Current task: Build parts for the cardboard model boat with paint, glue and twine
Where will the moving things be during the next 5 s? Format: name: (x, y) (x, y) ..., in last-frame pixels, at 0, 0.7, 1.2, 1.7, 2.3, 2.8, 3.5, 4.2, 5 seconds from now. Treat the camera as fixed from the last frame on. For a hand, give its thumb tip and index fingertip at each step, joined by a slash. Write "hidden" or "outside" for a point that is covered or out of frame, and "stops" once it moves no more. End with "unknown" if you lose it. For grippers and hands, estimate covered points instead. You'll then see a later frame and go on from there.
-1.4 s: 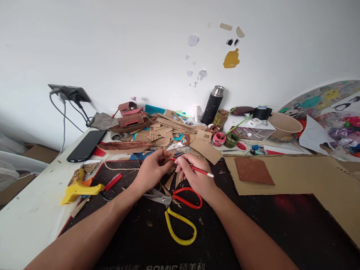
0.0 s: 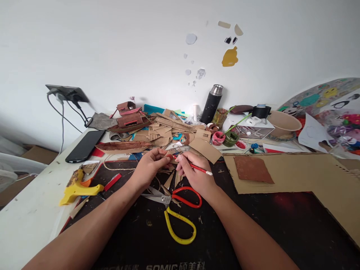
left hand: (175, 157)/(167, 156) (173, 156)/(167, 154) (172, 155)/(166, 154) (174, 156)/(167, 155) (174, 160)/(168, 157) (173, 162)/(171, 160) (173, 163)/(173, 162) stops
right hand: (179, 155)/(178, 168) (175, 161)/(173, 170) (175, 160)/(173, 169) (178, 157)/(177, 167) (178, 156)/(178, 167) (178, 157)/(176, 165) (176, 159)/(174, 169) stops

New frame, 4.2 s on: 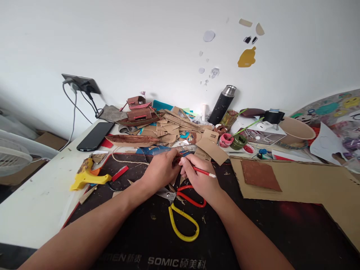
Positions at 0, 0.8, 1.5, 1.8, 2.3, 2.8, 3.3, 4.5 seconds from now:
red pencil: (197, 169) (197, 169) (200, 167) (208, 163) (198, 162) (198, 164) (197, 164) (196, 174)
small brown cardboard piece: (177, 159) (178, 159) (178, 158) (177, 153) (180, 153) (181, 156) (181, 159) (171, 150)
left hand: (178, 162)/(180, 161) (178, 161)/(179, 160) (178, 161)/(179, 160) (182, 154)/(176, 152) (185, 154)/(178, 153) (188, 159)/(180, 156) (187, 165)/(181, 162) (171, 146)/(170, 146)
right hand: (183, 159)/(180, 168) (183, 159)/(181, 168) (186, 156)/(184, 165) (193, 149)/(188, 156) (182, 155)/(181, 157) (182, 159)/(184, 162) (181, 163)/(183, 166) (181, 162)/(178, 167)

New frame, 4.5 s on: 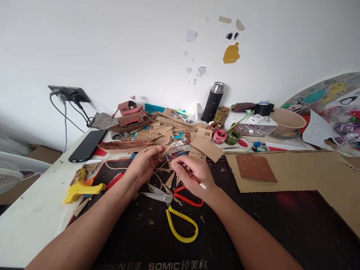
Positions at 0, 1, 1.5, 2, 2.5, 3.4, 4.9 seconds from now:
red pencil: (190, 174) (186, 178) (188, 176) (186, 178) (187, 177) (195, 163) (202, 162)
small brown cardboard piece: (165, 152) (167, 156) (167, 156) (168, 156) (168, 156) (175, 155) (162, 147)
left hand: (164, 148)/(163, 148) (172, 152)/(166, 154) (170, 151)/(165, 153) (172, 152)/(166, 155) (172, 152)/(166, 154) (175, 154)/(169, 155) (165, 145)/(163, 146)
right hand: (174, 163)/(171, 168) (170, 167)/(166, 171) (172, 164)/(169, 170) (170, 167)/(168, 172) (171, 165)/(169, 171) (181, 153)/(178, 155) (191, 157)/(195, 165)

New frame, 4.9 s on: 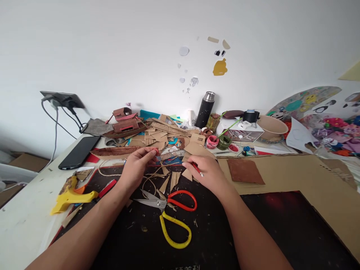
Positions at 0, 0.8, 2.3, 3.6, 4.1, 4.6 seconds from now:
red pencil: (195, 167) (195, 168) (192, 167) (188, 165) stops
left hand: (159, 151)/(157, 152) (162, 140)/(163, 141) (174, 161)/(166, 159) (170, 155)/(166, 156) (171, 158)/(166, 158) (172, 158)/(166, 146)
right hand: (184, 162)/(189, 170) (185, 159)/(185, 164) (177, 159)/(177, 165) (170, 156)/(172, 162) stops

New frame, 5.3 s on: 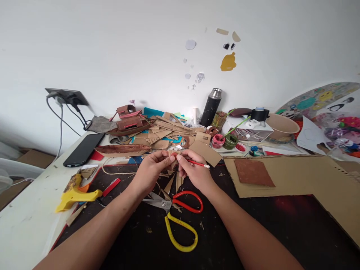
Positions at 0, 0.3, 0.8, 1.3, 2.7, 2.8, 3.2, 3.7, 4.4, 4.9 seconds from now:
red pencil: (195, 163) (194, 163) (202, 162) (198, 164) (192, 168) stops
small tan cardboard piece: (174, 154) (174, 154) (164, 150) (169, 153) (168, 152) (168, 152) (168, 152) (169, 153) (169, 156) (170, 158)
left hand: (177, 157)/(174, 160) (177, 155)/(175, 160) (171, 148)/(166, 154) (175, 154)/(172, 156) (172, 152)/(167, 156) (172, 152)/(167, 155) (173, 152)/(168, 157) (175, 154)/(169, 159) (172, 159)/(169, 162) (172, 160)/(169, 164)
right hand: (176, 155)/(178, 161) (175, 155)/(177, 162) (186, 148)/(182, 155) (184, 151)/(176, 160) (178, 156)/(174, 166) (178, 156)/(174, 166) (179, 154)/(175, 165) (180, 153)/(176, 164) (181, 153)/(176, 164) (178, 155)/(175, 167)

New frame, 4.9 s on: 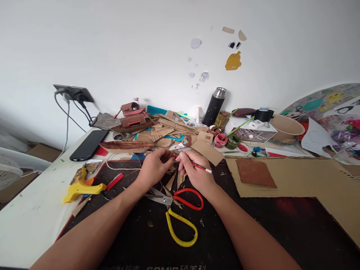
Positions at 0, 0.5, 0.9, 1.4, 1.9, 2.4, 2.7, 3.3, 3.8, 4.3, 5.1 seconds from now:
red pencil: (195, 165) (191, 168) (192, 167) (196, 164) (200, 160) (192, 162) (191, 161) (194, 159) (192, 159) (185, 166) (192, 167)
small tan cardboard piece: (172, 155) (172, 156) (173, 156) (172, 155) (171, 151) (174, 153) (175, 153) (177, 154) (176, 158) (173, 166) (168, 149)
left hand: (174, 158)/(171, 161) (174, 159)/(172, 161) (173, 159)/(172, 161) (174, 156)/(172, 159) (175, 150)/(172, 153) (178, 153)/(174, 156) (180, 155)/(174, 157) (181, 157)/(176, 158) (178, 157)/(177, 156) (174, 170)/(172, 169) (170, 147)/(166, 149)
right hand: (181, 152)/(177, 164) (177, 157)/(175, 167) (179, 156)/(176, 167) (182, 152)/(178, 162) (186, 147)/(182, 156) (177, 154)/(177, 157) (176, 155)/(176, 158) (177, 157)/(179, 158) (174, 162)/(178, 164) (171, 171)/(176, 172) (180, 157)/(175, 164)

